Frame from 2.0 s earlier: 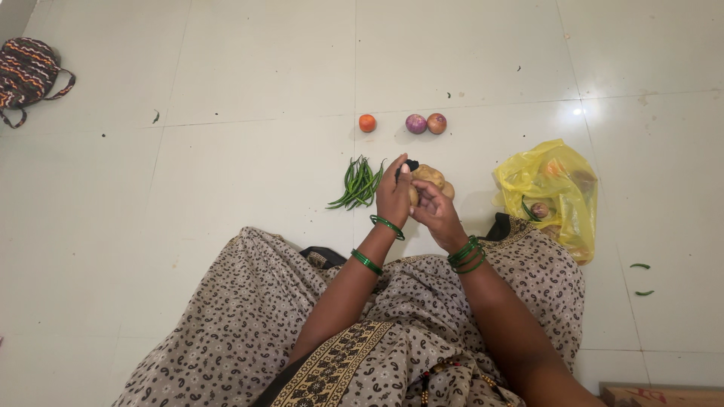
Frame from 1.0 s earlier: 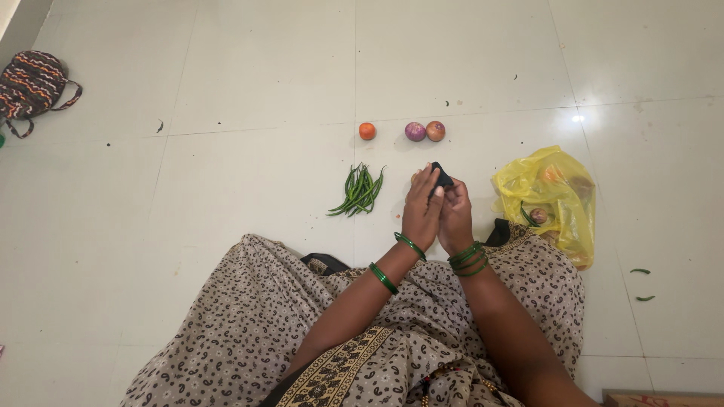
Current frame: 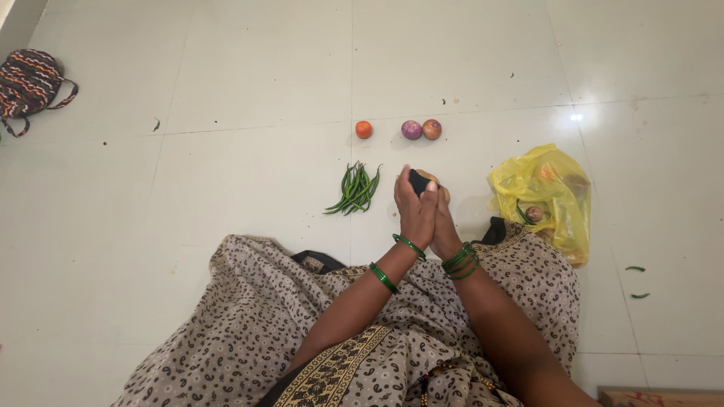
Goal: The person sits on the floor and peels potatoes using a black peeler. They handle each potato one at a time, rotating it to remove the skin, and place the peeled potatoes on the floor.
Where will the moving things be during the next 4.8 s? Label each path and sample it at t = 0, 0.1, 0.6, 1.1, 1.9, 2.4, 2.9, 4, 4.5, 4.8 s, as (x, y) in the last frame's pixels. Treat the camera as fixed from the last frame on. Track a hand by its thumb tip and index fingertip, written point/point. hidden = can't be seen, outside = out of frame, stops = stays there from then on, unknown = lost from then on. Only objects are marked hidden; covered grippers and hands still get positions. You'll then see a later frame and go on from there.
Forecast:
black cloth: (419, 182) (421, 181) (446, 194) (446, 193) (441, 195) (440, 196) (437, 196) (437, 195) (438, 193) (432, 183)
left hand: (433, 186)/(405, 168) (431, 185)/(402, 170) (388, 216)/(376, 215) (374, 305)/(375, 298) (348, 308)/(357, 302) (355, 303)/(353, 302) (357, 299)/(357, 297) (372, 301)/(366, 305) (431, 190)/(411, 171) (451, 204)/(426, 175)
right hand: (430, 191)/(418, 181) (429, 193)/(419, 185) (462, 186)/(454, 180) (461, 186)/(452, 181) (455, 188)/(449, 179) (452, 187)/(446, 177) (450, 187)/(444, 178) (449, 187)/(443, 178) (440, 189)/(443, 184) (432, 197)/(439, 186)

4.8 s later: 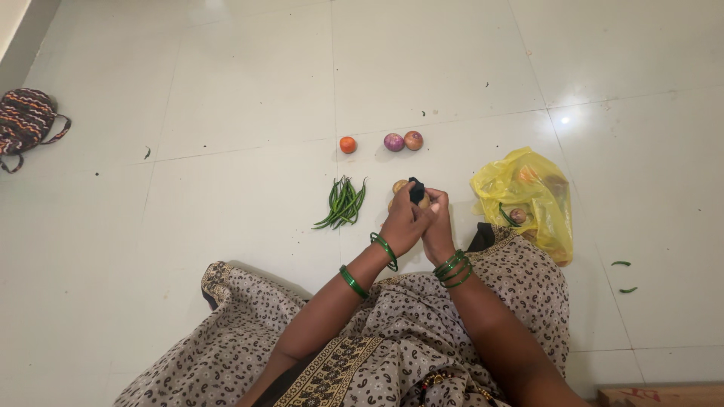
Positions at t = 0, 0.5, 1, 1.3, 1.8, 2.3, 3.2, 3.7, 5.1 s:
black cloth: (416, 190) (411, 187) (403, 188) (400, 189) (399, 188) (399, 189) (398, 190) (408, 194) (415, 196)
brown potato: (423, 201) (421, 200) (417, 192) (414, 196) (410, 200) (408, 200) (407, 200) hidden hidden
left hand: (436, 210)/(411, 183) (417, 203)/(404, 176) (411, 192)/(411, 177) (406, 194)/(407, 182) (401, 194)/(405, 179) (400, 197)/(399, 178) (398, 198)/(389, 180) (408, 202)/(399, 183) (418, 212)/(403, 185)
right hand: (417, 203)/(424, 193) (438, 198)/(427, 190) (422, 200)/(421, 187) (415, 203)/(416, 184) (405, 212)/(410, 188) (409, 205)/(409, 192) (405, 207)/(406, 194) (414, 202)/(418, 189) (414, 206)/(421, 188)

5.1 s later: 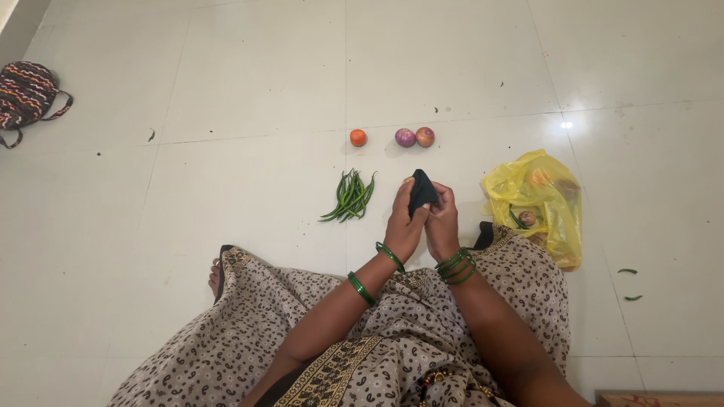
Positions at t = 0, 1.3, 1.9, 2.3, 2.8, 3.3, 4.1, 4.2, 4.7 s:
black cloth: (422, 191) (402, 190) (400, 188) (396, 188) (397, 188) (404, 190) (403, 195) (403, 195) (398, 192)
brown potato: hidden (418, 192) (412, 195) (405, 203) (410, 204) (415, 196) (412, 203) (411, 204) (409, 208)
left hand: (424, 207)/(410, 180) (401, 192)/(409, 188) (399, 193)/(404, 180) (393, 191)/(402, 185) (400, 197)/(399, 180) (406, 199)/(405, 182) (412, 207)/(407, 185) (412, 206)/(407, 185) (406, 200)/(400, 184)
right hand: (420, 201)/(427, 184) (433, 190)/(424, 186) (406, 208)/(412, 185) (401, 217)/(403, 191) (409, 206)/(409, 189) (420, 201)/(421, 187) (420, 200)/(411, 190) (420, 199)/(411, 192) (411, 205)/(407, 193)

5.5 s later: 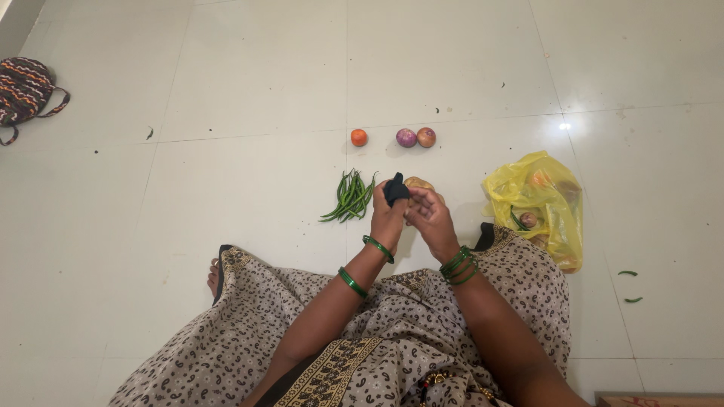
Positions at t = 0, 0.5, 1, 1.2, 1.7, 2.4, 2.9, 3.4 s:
right hand: (405, 211)/(408, 190) (410, 209)/(405, 191) (421, 199)/(410, 192) (421, 196)/(417, 193) (410, 203)/(413, 192) (400, 214)/(408, 192) (417, 201)/(408, 191) (408, 207)/(418, 188)

